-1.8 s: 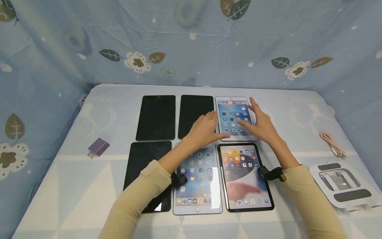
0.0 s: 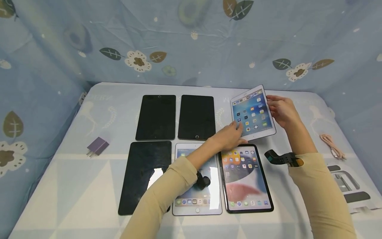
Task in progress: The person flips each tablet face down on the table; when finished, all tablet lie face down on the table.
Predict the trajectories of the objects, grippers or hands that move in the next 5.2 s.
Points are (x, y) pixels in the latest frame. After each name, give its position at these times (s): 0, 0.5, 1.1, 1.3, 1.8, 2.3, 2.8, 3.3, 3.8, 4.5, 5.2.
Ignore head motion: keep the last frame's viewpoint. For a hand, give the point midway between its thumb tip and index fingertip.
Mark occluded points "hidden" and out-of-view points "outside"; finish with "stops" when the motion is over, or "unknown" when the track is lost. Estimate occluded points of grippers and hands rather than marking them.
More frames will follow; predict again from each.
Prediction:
gold tablet with white front: (252, 114) (253, 111) (246, 109) (241, 109) (230, 112) (234, 115) (237, 118) stops
left hand: (244, 132) (250, 130) (254, 116) (244, 115) (225, 117) (223, 123) (224, 127) (223, 130) (190, 127) (186, 128) (185, 129)
right hand: (265, 98) (263, 92) (251, 95) (241, 101) (231, 121) (237, 128) (239, 129) (239, 130) (216, 119) (208, 111) (207, 106)

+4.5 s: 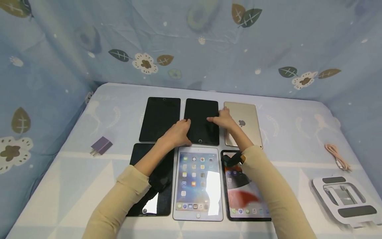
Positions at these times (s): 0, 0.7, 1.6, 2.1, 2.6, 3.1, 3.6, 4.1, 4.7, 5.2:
gray tablet with black front: (201, 121) (201, 120) (210, 116) (216, 114) (217, 112) (212, 111) (200, 117) (202, 121) stops
left hand: (190, 131) (189, 132) (198, 133) (211, 129) (215, 128) (211, 111) (187, 125) (190, 136) (186, 136) (150, 131)
right hand: (213, 115) (211, 110) (223, 99) (224, 101) (220, 101) (209, 112) (204, 130) (207, 133) (205, 132) (182, 124)

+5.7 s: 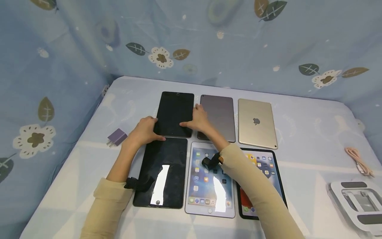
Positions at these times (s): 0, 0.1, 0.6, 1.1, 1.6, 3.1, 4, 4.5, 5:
gray tablet with black front: (174, 114) (174, 114) (174, 114) (174, 109) (184, 104) (172, 105) (174, 109) (176, 111) (174, 113)
left hand: (158, 129) (159, 127) (158, 126) (160, 127) (176, 128) (164, 115) (159, 121) (159, 125) (151, 149)
right hand: (185, 115) (186, 114) (187, 111) (187, 103) (192, 96) (173, 116) (177, 123) (178, 124) (180, 139)

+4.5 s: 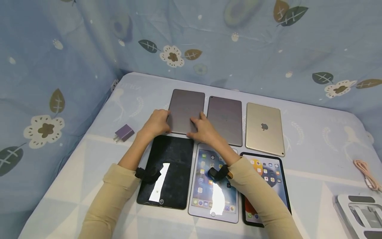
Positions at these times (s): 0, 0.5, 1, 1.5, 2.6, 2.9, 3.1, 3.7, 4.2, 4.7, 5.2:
gray tablet with black front: (167, 171) (167, 171) (167, 171) (168, 171) (177, 172) (178, 172) (179, 171) (182, 170) (170, 170) (159, 170) (162, 171)
left hand: (168, 125) (159, 148) (149, 169) (151, 173) (166, 178) (168, 180) (171, 180) (177, 171) (164, 172) (143, 172) (142, 173)
right hand: (187, 125) (188, 140) (190, 155) (188, 155) (188, 147) (184, 149) (183, 151) (183, 152) (175, 165) (175, 172) (177, 174)

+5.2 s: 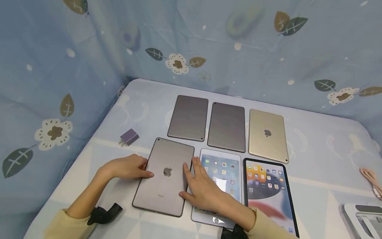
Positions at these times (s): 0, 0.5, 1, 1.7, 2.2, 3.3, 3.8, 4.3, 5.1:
gold tablet with white front: (218, 187) (218, 187) (218, 187) (218, 187) (218, 188) (221, 185) (220, 185) (223, 186) (233, 189)
left hand: (146, 176) (161, 165) (198, 160) (204, 168) (204, 167) (210, 169) (211, 169) (214, 169) (226, 175)
right hand: (180, 178) (185, 176) (223, 165) (236, 167) (236, 162) (242, 153) (241, 153) (243, 153) (245, 154)

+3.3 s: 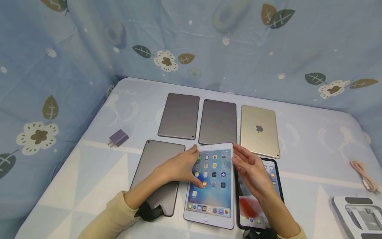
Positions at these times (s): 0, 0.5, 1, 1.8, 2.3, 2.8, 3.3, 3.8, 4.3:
gold tablet with white front: (211, 184) (210, 183) (212, 184) (222, 188) (220, 188) (207, 187) stops
left hand: (200, 168) (201, 168) (204, 168) (216, 173) (221, 173) (202, 166) (192, 170) (192, 175) (191, 176)
right hand: (231, 151) (230, 151) (232, 151) (233, 152) (224, 158) (216, 173) (216, 177) stops

